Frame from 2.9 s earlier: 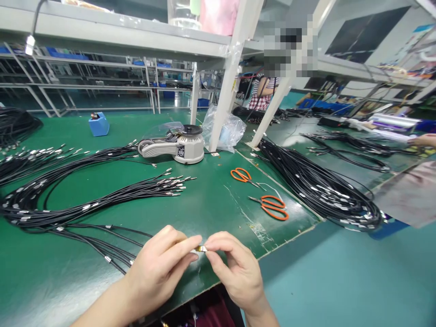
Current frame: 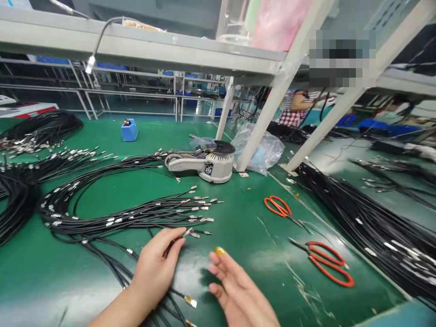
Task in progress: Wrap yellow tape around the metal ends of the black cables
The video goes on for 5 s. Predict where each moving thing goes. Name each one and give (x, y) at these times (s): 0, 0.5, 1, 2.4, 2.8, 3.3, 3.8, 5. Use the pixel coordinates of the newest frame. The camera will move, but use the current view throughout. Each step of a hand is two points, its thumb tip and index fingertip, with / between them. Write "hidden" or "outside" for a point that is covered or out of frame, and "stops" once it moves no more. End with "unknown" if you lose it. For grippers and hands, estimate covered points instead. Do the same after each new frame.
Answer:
black cable with metal end: (188, 233) (192, 242) (190, 246) (191, 241) (190, 240) (190, 239) (189, 237) (186, 243)
piece of yellow tape: (219, 251) (212, 248) (210, 222) (193, 247) (193, 246) (192, 247) (187, 240) (185, 245)
left hand: (182, 238)/(187, 230) (186, 246)/(192, 243) (181, 246)/(183, 254) (175, 252)/(194, 253) (175, 252)/(195, 250) (174, 252)/(195, 246) (176, 247)/(187, 236) (179, 245)/(182, 253)
right hand: (233, 276)/(224, 251) (199, 279)/(208, 245) (199, 242)/(211, 222) (170, 294)/(187, 250) (166, 294)/(187, 247) (167, 296)/(186, 247) (174, 291)/(185, 251) (191, 249)/(187, 250)

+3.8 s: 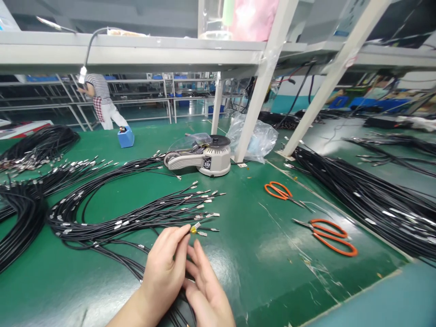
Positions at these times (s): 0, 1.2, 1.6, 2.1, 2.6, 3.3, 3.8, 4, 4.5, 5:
black cable with metal end: (195, 227) (193, 234) (193, 233) (191, 233) (175, 247) (203, 251) (201, 249) (205, 250) (205, 252) (204, 256)
piece of yellow tape: (193, 231) (193, 236) (192, 234) (189, 234) (175, 247) (201, 251) (201, 249) (204, 250) (205, 252) (204, 256)
left hand: (184, 239)/(193, 227) (186, 236)/(190, 243) (187, 234)/(189, 243) (190, 235)/(187, 246) (177, 247)/(171, 259) (194, 247)/(200, 253) (196, 247)/(202, 253) (198, 249)/(202, 248) (195, 250)/(197, 257) (200, 254)/(200, 262)
right hand: (187, 279)/(193, 242) (198, 238)/(195, 240) (197, 235)/(193, 238) (194, 234)/(191, 240) (182, 246)/(173, 244) (211, 245)/(202, 248) (204, 248)/(201, 249) (211, 250)/(209, 252) (212, 252)/(211, 260) (210, 254)/(209, 261)

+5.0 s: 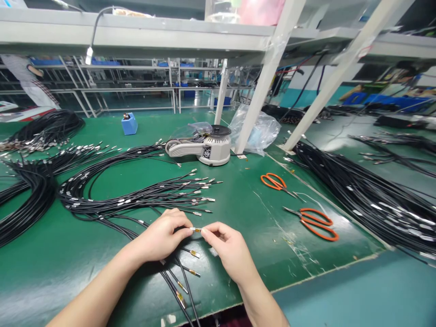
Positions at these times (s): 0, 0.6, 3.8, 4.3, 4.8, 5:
black cable with metal end: (198, 231) (195, 235) hidden (192, 250) stops
piece of yellow tape: (198, 231) (195, 235) hidden (191, 249) stops
left hand: (194, 229)/(194, 236) (193, 234)/(191, 244) (184, 216)/(188, 210) (183, 219)/(190, 214) (180, 218)/(186, 221) (179, 219)/(186, 223)
right hand: (202, 229)/(201, 235) (200, 233)/(200, 240) (218, 118)/(217, 120) (187, 219)/(186, 231) (187, 219)/(182, 224) (186, 219)/(183, 227)

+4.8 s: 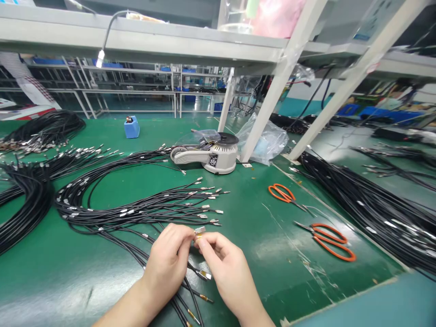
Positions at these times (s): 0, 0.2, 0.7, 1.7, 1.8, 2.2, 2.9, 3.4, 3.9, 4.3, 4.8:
black cable with metal end: (199, 231) (199, 231) (199, 231) (199, 229) (200, 229) (198, 229) (195, 233) (194, 232) (192, 237) (198, 242) (199, 258)
piece of yellow tape: (198, 237) (197, 237) (198, 234) (198, 230) (199, 231) (198, 234) (194, 234) (193, 234) (190, 239) (197, 242) (200, 258)
left hand: (190, 236)/(197, 239) (189, 237)/(197, 241) (187, 238)/(202, 239) (190, 235)/(198, 233) (190, 235)/(198, 231) (189, 234)/(196, 231) (192, 234)/(190, 244) (194, 234)/(189, 245) (192, 240)/(185, 253) (194, 242)/(192, 254) (194, 253)/(201, 259)
right hand: (199, 238)/(192, 242) (197, 237)/(193, 246) (197, 235)/(196, 246) (206, 239)/(199, 232) (209, 237)/(202, 229) (198, 236)/(197, 242) (198, 238)/(193, 241) (196, 238)/(193, 241) (194, 240)/(190, 247) (204, 238)/(201, 232) (199, 262)/(196, 255)

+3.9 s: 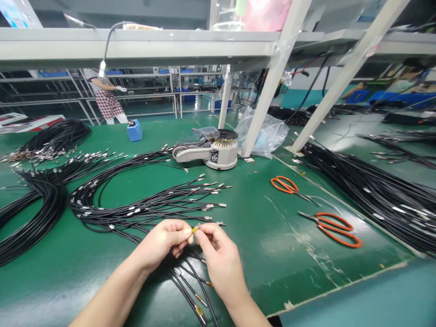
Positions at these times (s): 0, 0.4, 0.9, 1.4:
black cable with metal end: (196, 228) (202, 232) (204, 247) (204, 243)
piece of yellow tape: (194, 230) (201, 232) (204, 247) (204, 242)
left hand: (196, 230)/(190, 243) (198, 233)/(196, 244) (198, 242)/(205, 248) (199, 240)/(203, 246)
right hand: (198, 231)/(195, 238) (208, 229)/(205, 224) (204, 251)/(200, 244) (211, 247)/(205, 243)

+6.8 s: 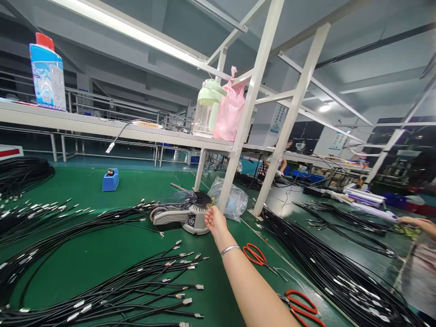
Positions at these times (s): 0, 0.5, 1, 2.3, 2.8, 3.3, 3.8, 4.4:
piece of yellow tape: (212, 201) (209, 201) (211, 265) outside outside outside outside outside
right hand: (209, 205)/(207, 207) (207, 202)/(206, 204) (212, 263)/(209, 270) outside outside outside outside outside

